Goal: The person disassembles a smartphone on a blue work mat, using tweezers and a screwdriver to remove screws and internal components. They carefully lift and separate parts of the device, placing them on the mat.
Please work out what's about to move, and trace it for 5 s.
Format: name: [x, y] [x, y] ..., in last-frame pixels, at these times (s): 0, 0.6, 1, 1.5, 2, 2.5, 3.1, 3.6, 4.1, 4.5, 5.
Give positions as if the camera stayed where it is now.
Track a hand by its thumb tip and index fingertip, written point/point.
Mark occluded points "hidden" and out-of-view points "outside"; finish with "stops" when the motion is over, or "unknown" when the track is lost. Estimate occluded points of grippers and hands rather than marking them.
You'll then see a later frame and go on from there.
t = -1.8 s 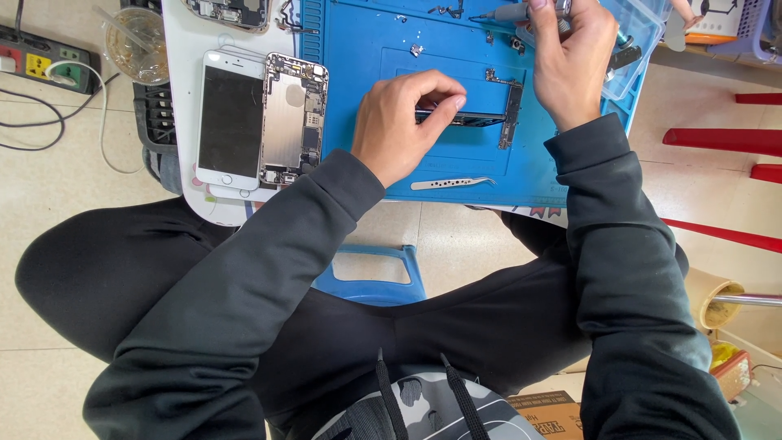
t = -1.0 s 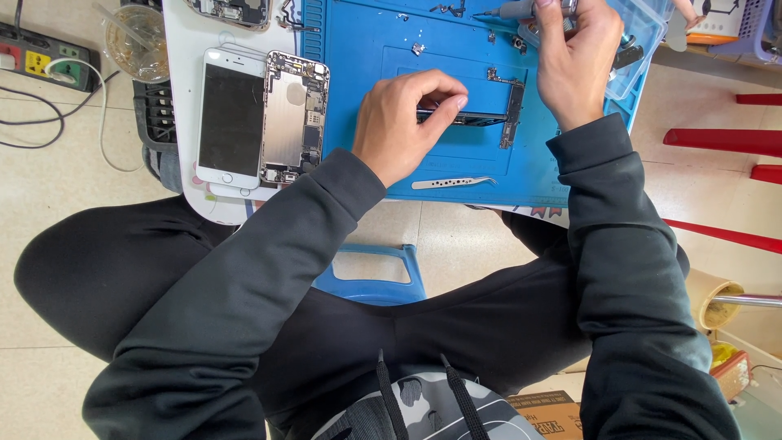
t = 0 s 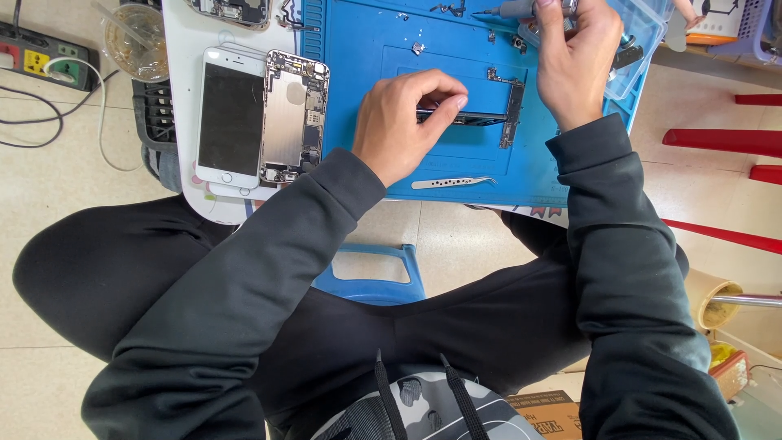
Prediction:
curved metal tweezers: [453, 182] [453, 182] [453, 182] [456, 182] [518, 176] [479, 171] [475, 151] [474, 152] [474, 149] [470, 145] [478, 145]
silver precision screwdriver: [523, 9] outside [594, 33] stops
left hand: [463, 97]/[465, 101] [463, 97]/[468, 95] [464, 94]/[468, 92] [464, 88]/[467, 90] [431, 130]/[452, 95] [418, 115]/[438, 112] [418, 109]/[434, 114] [419, 111]/[435, 114] [407, 112]/[435, 113] [402, 111]/[430, 111] [409, 103]/[431, 107]
right hand: outside/[542, 13] outside [627, 21]/[627, 14] [475, 186]/[478, 176] [511, 174]/[510, 166] [462, 162]/[455, 158] [461, 146]/[456, 134] [459, 148]/[455, 137] [458, 148]/[458, 134] [457, 146]/[456, 134] [464, 140]/[463, 130]

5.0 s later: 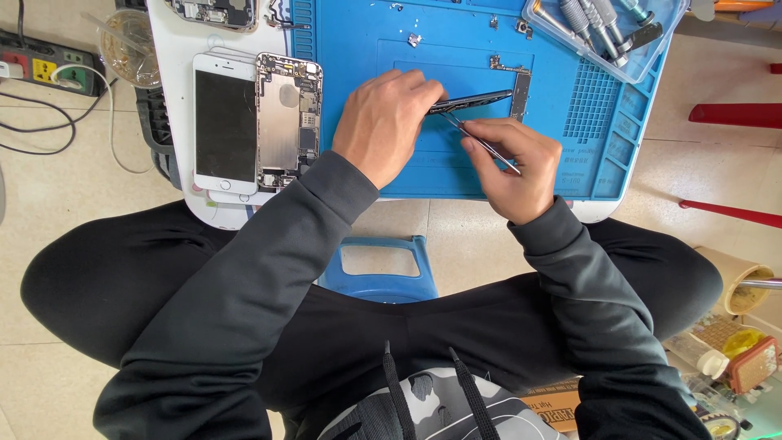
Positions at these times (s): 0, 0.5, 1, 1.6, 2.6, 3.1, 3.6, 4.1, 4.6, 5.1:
curved metal tweezers: [481, 143] [480, 142] [509, 152] outside outside [570, 92] [475, 159] [474, 147] stops
left hand: [408, 101]/[431, 104] [410, 104]/[431, 107] [415, 101]/[436, 102] [429, 119]/[437, 105] [410, 112]/[436, 106] [418, 110]/[440, 76] [422, 111]/[430, 87] [419, 111]/[425, 98] [415, 109]/[421, 103] [411, 105]/[424, 102]
right hand: [466, 139]/[465, 127] [464, 137]/[462, 128] [487, 146]/[485, 135] outside outside [550, 78]/[544, 71] [455, 148]/[459, 142] [451, 138]/[455, 131] [449, 139]/[453, 132] [460, 140]/[462, 138]

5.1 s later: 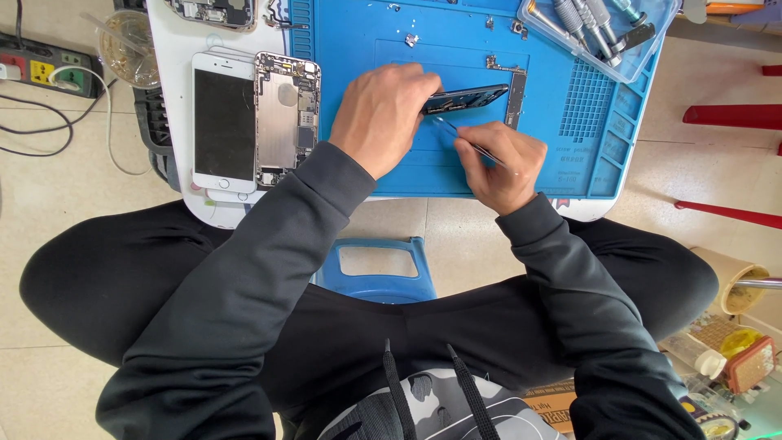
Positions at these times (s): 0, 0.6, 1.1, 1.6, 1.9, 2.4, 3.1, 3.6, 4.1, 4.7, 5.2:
black phone housing: [455, 100] [457, 100] [454, 100] [454, 100] [455, 101] [447, 102] [451, 99] [450, 97] [444, 103] stops
curved metal tweezers: [472, 144] [456, 175] [457, 161] stops
silver precision screwdriver: [600, 15] [600, 15] [600, 15] [608, 8] outside [508, 117] [463, 105] [463, 105] [458, 99] [453, 101] [449, 106]
right hand: [458, 139]/[460, 137] [461, 182]/[467, 168] [607, 22]/[627, 26] [610, 21]/[631, 18] outside/[698, 0] [484, 118]/[488, 89] [459, 113]/[463, 99] [456, 113]/[462, 103] [453, 101]/[465, 97] [450, 104]/[461, 98] [450, 106]/[457, 102]

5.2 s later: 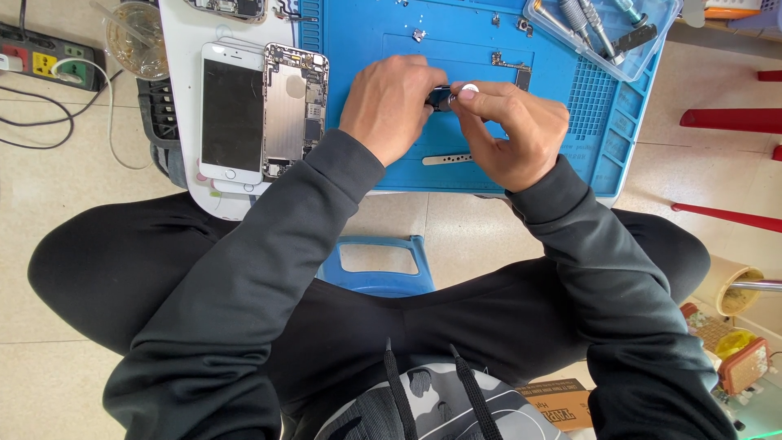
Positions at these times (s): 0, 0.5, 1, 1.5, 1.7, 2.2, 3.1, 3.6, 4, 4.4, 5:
silver precision screwdriver: [462, 94] [460, 96] [460, 98] [457, 98] [454, 97] [449, 101] [455, 89] [461, 88] [463, 90] [468, 87] [477, 87]
right hand: [457, 100]/[466, 96] [454, 99]/[464, 96] [452, 101]/[461, 99] [450, 103]/[457, 104] [449, 100]/[451, 102] [447, 100]/[449, 106] [452, 92]/[454, 98] [453, 90]/[463, 102] [458, 94]/[465, 104] [452, 93]/[470, 105] [464, 90]/[479, 103]

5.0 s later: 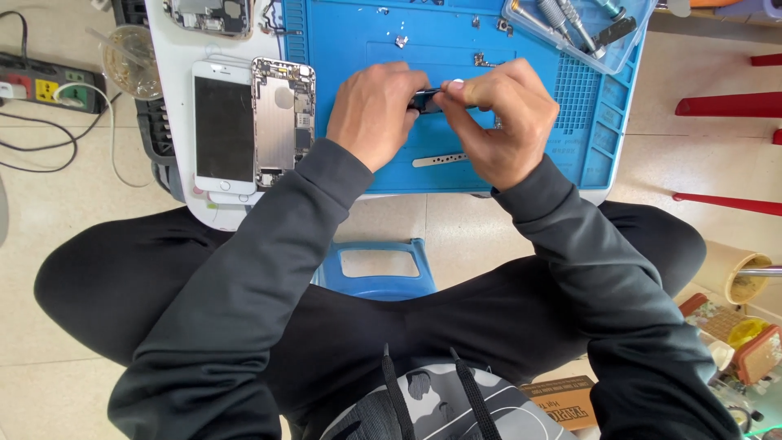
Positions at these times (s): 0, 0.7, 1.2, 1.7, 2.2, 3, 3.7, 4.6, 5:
black phone housing: [428, 101] [438, 100] [435, 101] [434, 95] [438, 123] [384, 87] [414, 109] stops
silver precision screwdriver: [451, 88] [579, 22] outside [751, 67] stops
left hand: [413, 108]/[418, 98] [425, 108]/[415, 100] [446, 103]/[418, 93] [439, 98]/[423, 91] [456, 142]/[461, 70] [369, 57]/[357, 112] [204, 218]/[131, 199] [195, 257]/[96, 240] [163, 255]/[130, 246]
right hand: [442, 92]/[457, 104] outside [613, 1]/[633, 2] [531, 47]/[525, 33] [458, 107]/[461, 111] [426, 54]/[435, 41] [634, 218]/[715, 182] [649, 237]/[677, 221] [615, 299]/[626, 299]

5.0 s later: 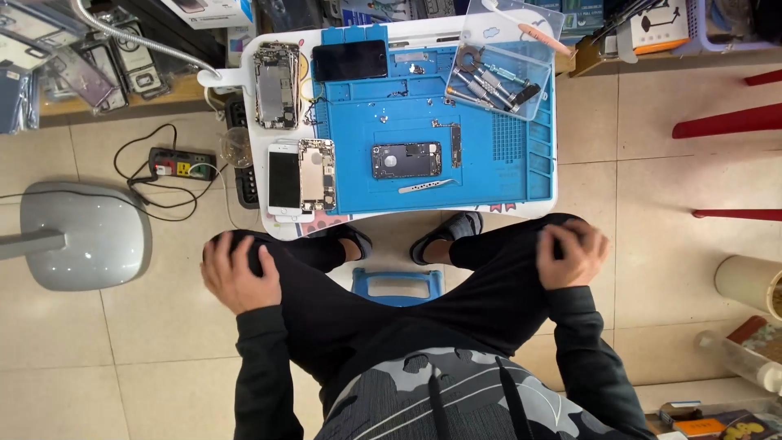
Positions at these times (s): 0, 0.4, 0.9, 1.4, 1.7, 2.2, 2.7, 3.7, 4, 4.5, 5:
small dark handheld device: hidden hidden hidden [500, 339] [496, 368] outside outside outside outside hidden hidden
left hand: [266, 245]/[253, 240] [368, 213]/[372, 210] [383, 201]/[385, 200] [389, 201]/[390, 192] [394, 207]/[386, 191] [390, 207]/[383, 194] [389, 207]/[382, 195] [406, 200]/[391, 170] [406, 198]/[393, 168] [411, 199]/[396, 169] [407, 190]/[397, 166]
right hand: [535, 238]/[541, 236] [448, 337]/[442, 321] [474, 346]/[463, 336] [504, 339]/[501, 333] outside outside outside outside outside [499, 356]/[509, 369] [485, 356]/[476, 359]

